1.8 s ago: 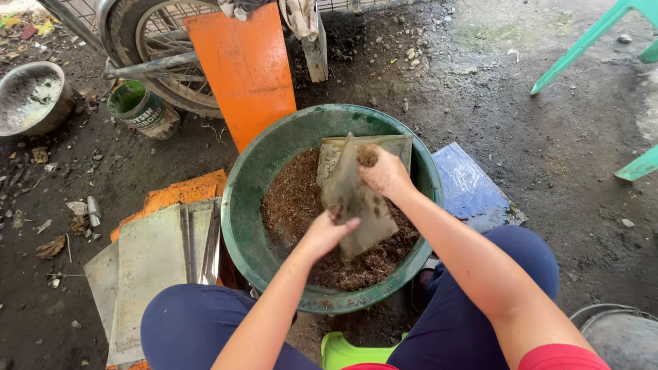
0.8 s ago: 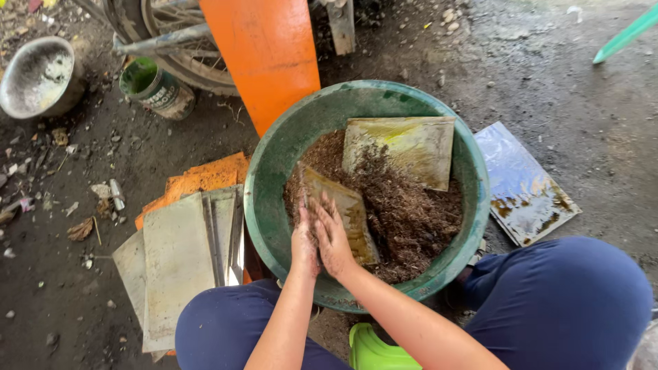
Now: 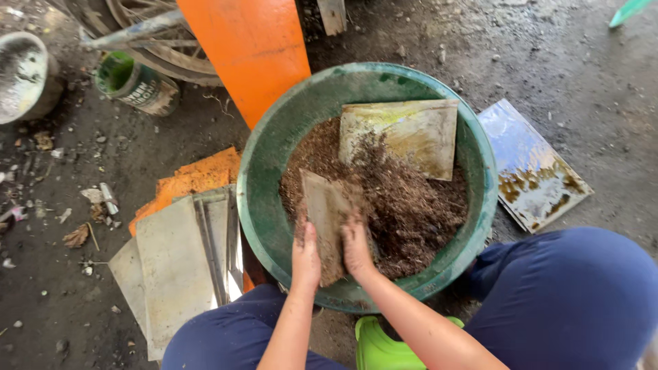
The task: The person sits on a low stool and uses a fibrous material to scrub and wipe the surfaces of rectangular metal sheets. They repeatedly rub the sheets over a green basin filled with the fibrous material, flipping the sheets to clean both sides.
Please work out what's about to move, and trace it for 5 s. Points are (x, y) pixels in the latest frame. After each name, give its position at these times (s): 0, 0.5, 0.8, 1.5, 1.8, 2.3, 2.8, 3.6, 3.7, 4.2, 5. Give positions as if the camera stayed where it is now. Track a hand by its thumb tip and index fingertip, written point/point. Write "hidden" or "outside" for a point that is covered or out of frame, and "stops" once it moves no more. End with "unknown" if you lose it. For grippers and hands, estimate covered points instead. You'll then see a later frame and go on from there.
rectangular metal sheet: (327, 224) (322, 227) (289, 231) (250, 218) (275, 216) (349, 204) (346, 209) (341, 210) (338, 211) (302, 218) (218, 178)
handful of brown fibrous material: (351, 209) (374, 239) (378, 246) (386, 261) (390, 267) (390, 189) (350, 218) (390, 207) (377, 209) hidden hidden
left hand: (308, 225)/(311, 216) (291, 221)/(285, 214) (251, 232)/(248, 231) (202, 247)/(197, 233) (230, 231)/(230, 222) (311, 199)/(311, 195) (299, 208)/(315, 207) (305, 209)/(300, 210) (306, 211)/(301, 208) (264, 229)/(258, 217) (175, 193)/(161, 178)
right hand: (342, 221)/(347, 207) (369, 247)/(370, 231) (378, 279)/(376, 253) (390, 273)/(380, 257) (396, 273)/(392, 265) (387, 207)/(389, 187) (345, 225)/(346, 217) (371, 208)/(373, 199) (360, 207)/(363, 202) (379, 188)/(379, 177) (331, 263)/(321, 253)

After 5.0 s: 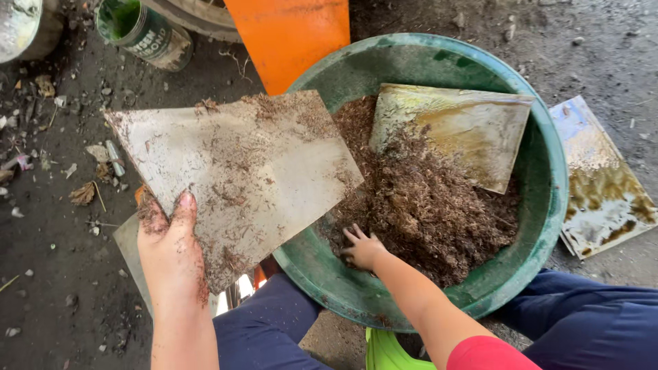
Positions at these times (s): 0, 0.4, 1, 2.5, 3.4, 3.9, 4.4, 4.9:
rectangular metal sheet: (239, 180) (257, 193) (366, 221) (350, 252) (265, 215) (293, 197) (349, 218) (377, 215)
handful of brown fibrous material: hidden (395, 272) (424, 211) (402, 180) (414, 211) (418, 223) (430, 208) (406, 192)
left hand: (186, 200)/(170, 177) (209, 203)/(202, 182) (326, 216)/(322, 202) (322, 277)/(318, 260) (199, 291)/(161, 253) (234, 223)/(222, 201) (311, 213)/(299, 199) (333, 202)/(339, 196)
right hand: (349, 259)/(338, 246) (393, 289)/(393, 271) (412, 218)/(414, 199) (406, 179)/(408, 159) (394, 196)/(393, 189) (412, 251)/(401, 235) (420, 226)/(429, 190) (405, 184)/(407, 175)

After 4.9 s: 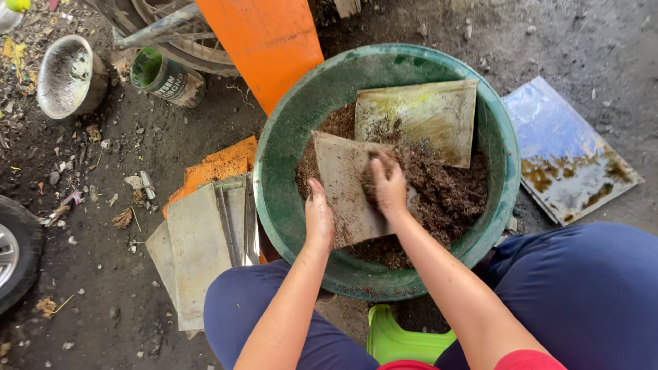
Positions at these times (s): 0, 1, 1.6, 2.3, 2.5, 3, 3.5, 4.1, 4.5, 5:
handful of brown fibrous material: (380, 170) (350, 170) (347, 218) (327, 126) (363, 140) (340, 196) (339, 214) (322, 150) (336, 232) (341, 214)
left hand: (312, 179)/(323, 180) (315, 171)/(328, 170) (312, 173)/(323, 165) (339, 198)/(332, 182) (339, 193)/(330, 180) (288, 194)/(302, 176) (297, 189)/(318, 185) (284, 189)/(316, 174) (288, 200)/(314, 185) (308, 188)/(316, 182)
right hand: (374, 160)/(383, 157) (337, 172)/(343, 153) (341, 222)/(339, 197) (319, 137)/(327, 119) (349, 130)/(363, 123) (328, 199)/(341, 178) (336, 223)/(342, 196) (308, 161)/(314, 139) (326, 237)/(325, 217) (326, 218)/(340, 197)

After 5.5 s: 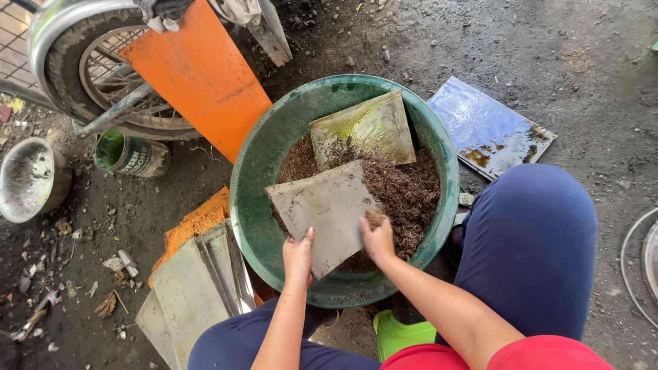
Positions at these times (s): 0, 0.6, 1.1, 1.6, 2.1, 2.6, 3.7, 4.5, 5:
rectangular metal sheet: (324, 214) (258, 235) (241, 214) (273, 203) (317, 199) (308, 214) (258, 204) (297, 207) (216, 204)
handful of brown fibrous material: (374, 219) hidden hidden (386, 224) (288, 160) (289, 156) (285, 199) (249, 187) hidden
left hand: (312, 230)/(307, 227) (213, 266)/(204, 256) (207, 246)/(202, 239) (247, 224)/(244, 217) (288, 215)/(284, 210) (289, 233)/(287, 227) (247, 234)/(240, 225) (267, 231)/(263, 220) (213, 232)/(206, 227)
right hand: (354, 220)/(362, 213) (358, 187)/(361, 184) (393, 261)/(379, 241) (383, 228)/(384, 221) (284, 169)/(284, 160) (289, 159)/(294, 144) (276, 205)/(282, 190) (248, 195)/(242, 179) (363, 179)/(367, 169)

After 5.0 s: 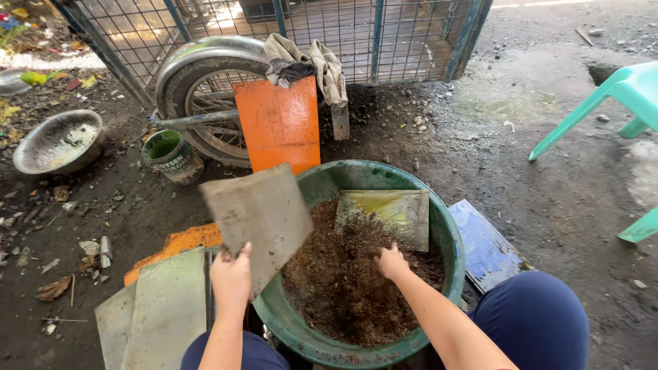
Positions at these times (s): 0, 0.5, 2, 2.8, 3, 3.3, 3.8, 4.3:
rectangular metal sheet: (258, 223) (313, 256) (291, 242) (172, 324) stops
yellow-stained rectangular metal sheet: (385, 218) (385, 218) (385, 218) (385, 218) (385, 218) (388, 216) (390, 214) (357, 185)
left hand: (249, 244)/(241, 239) (310, 268)/(307, 262) (264, 244)/(251, 229) outside (106, 338)/(81, 338) (223, 214)/(205, 204) (309, 209)/(296, 183) (304, 211)/(290, 187)
right hand: (375, 256)/(379, 250) (380, 291)/(378, 283) (381, 306)/(381, 297) (392, 291)/(391, 288) (399, 262)/(402, 259) (417, 227)/(420, 221) (417, 229)/(424, 231) (384, 199)/(387, 201)

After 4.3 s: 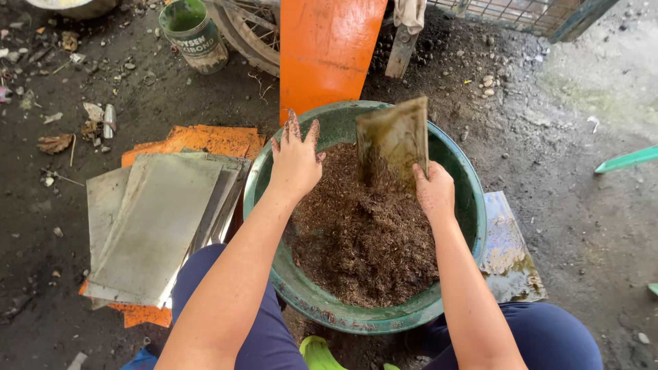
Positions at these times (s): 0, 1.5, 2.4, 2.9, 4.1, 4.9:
yellow-stained rectangular metal sheet: (394, 146) (319, 162) (299, 146) (308, 149) (344, 236) (340, 239)
handful of brown fibrous material: hidden hidden hidden (333, 232) (332, 214) (331, 238)
left hand: (321, 154)/(313, 121) (289, 145)/(285, 143) (275, 148)/(269, 148) (280, 146)/(274, 142) (306, 222)/(304, 227) (303, 225)/(300, 232)
right hand: (417, 168)/(419, 170) (420, 202)/(414, 202) (403, 220)/(424, 212) (327, 240)/(339, 222) (322, 214)/(337, 201) (324, 244)/(345, 235)

